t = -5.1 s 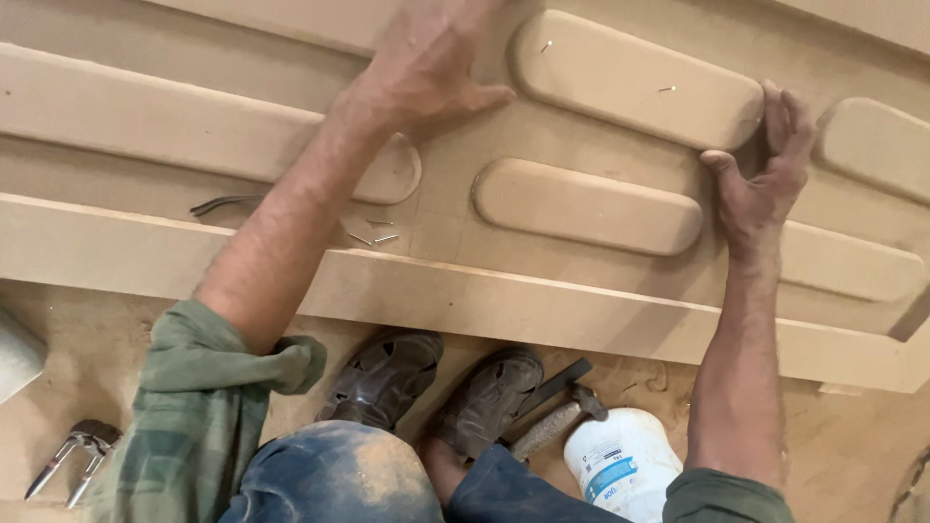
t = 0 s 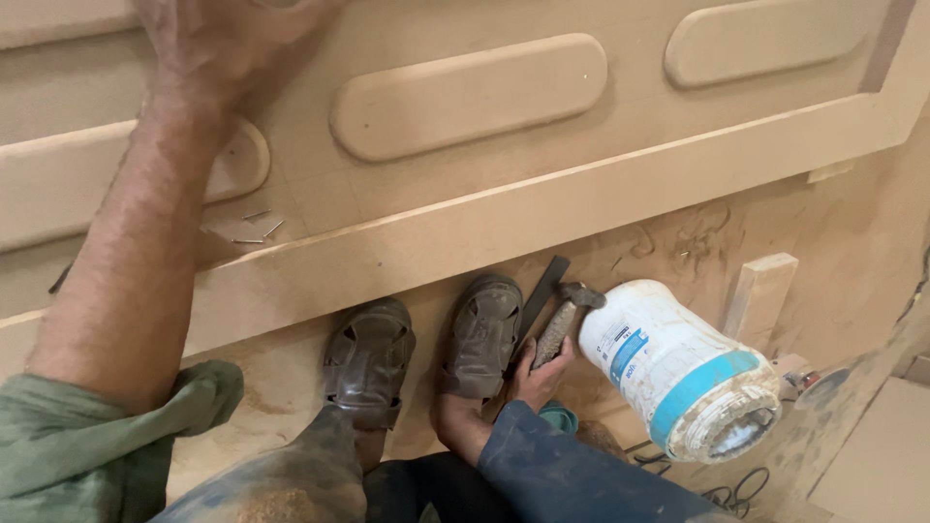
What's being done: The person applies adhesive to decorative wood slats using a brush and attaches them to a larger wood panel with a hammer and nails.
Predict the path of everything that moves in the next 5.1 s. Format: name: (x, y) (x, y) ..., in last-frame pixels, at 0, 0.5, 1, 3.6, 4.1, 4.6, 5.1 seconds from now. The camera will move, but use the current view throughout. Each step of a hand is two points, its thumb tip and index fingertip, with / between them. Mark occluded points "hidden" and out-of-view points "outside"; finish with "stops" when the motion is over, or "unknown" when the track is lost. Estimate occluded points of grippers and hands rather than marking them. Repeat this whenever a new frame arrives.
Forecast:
wooden-handled hammer: (557, 328) (555, 330) (557, 336) outside (597, 206) (625, 281) (550, 329)
right hand: (533, 342)/(567, 337) (536, 343)/(566, 339) (541, 337)/(569, 333) (469, 65)/(471, 48) (625, 219)/(577, 205) (594, 290)/(602, 293) (532, 353)/(557, 336)

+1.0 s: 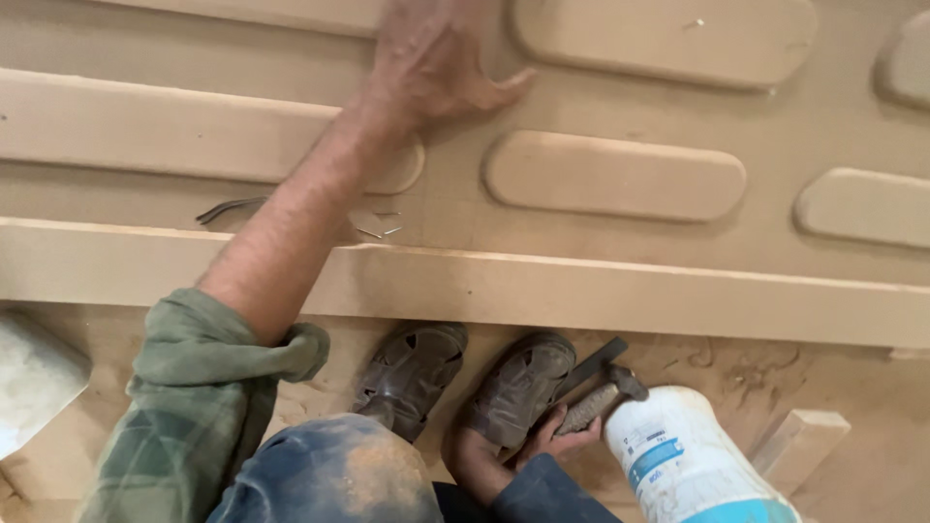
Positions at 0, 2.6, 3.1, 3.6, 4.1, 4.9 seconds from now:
wooden-handled hammer: (589, 408) (691, 110) (707, 308) (689, 380) (590, 399) (590, 399)
left hand: (527, 79)/outside (514, 71)/outside (511, 80)/(470, 21) unknown
right hand: (571, 403)/(599, 408) (657, 162)/(649, 144) (727, 327)/(683, 300) (655, 379)/(660, 384) (564, 416)/(594, 408) (559, 279)/(586, 254)

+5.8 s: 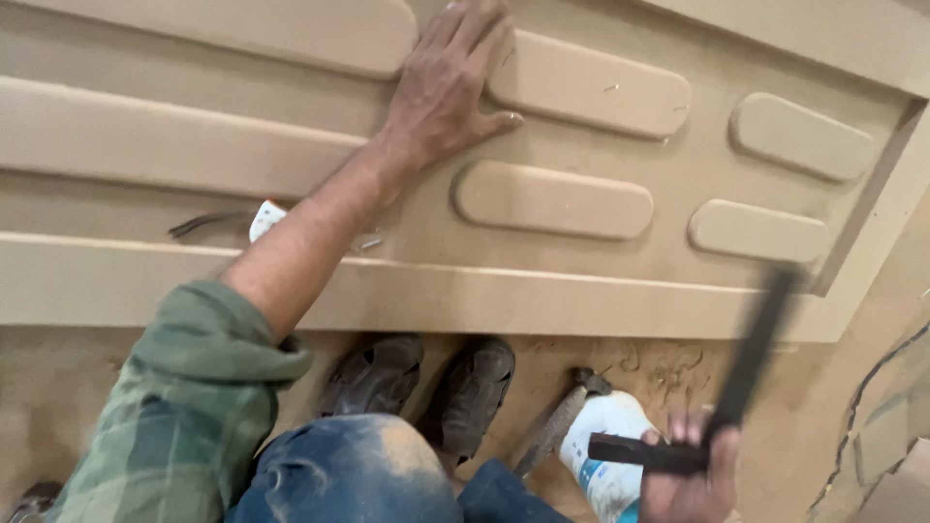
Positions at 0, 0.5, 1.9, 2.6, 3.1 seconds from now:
black metal try square: (735, 392) (616, 133) (643, 90) (652, 55) (612, 410)
left hand: (516, 121)/(507, 20) (512, 107)/(497, 4) (513, 109)/(502, 12) (516, 118)/(509, 11) (542, 154)/(529, 79)
right hand: (734, 443)/(716, 432) (661, 144)/(647, 150) (691, 89)/(692, 89) (694, 48)/(695, 52) (592, 466)/(606, 456)

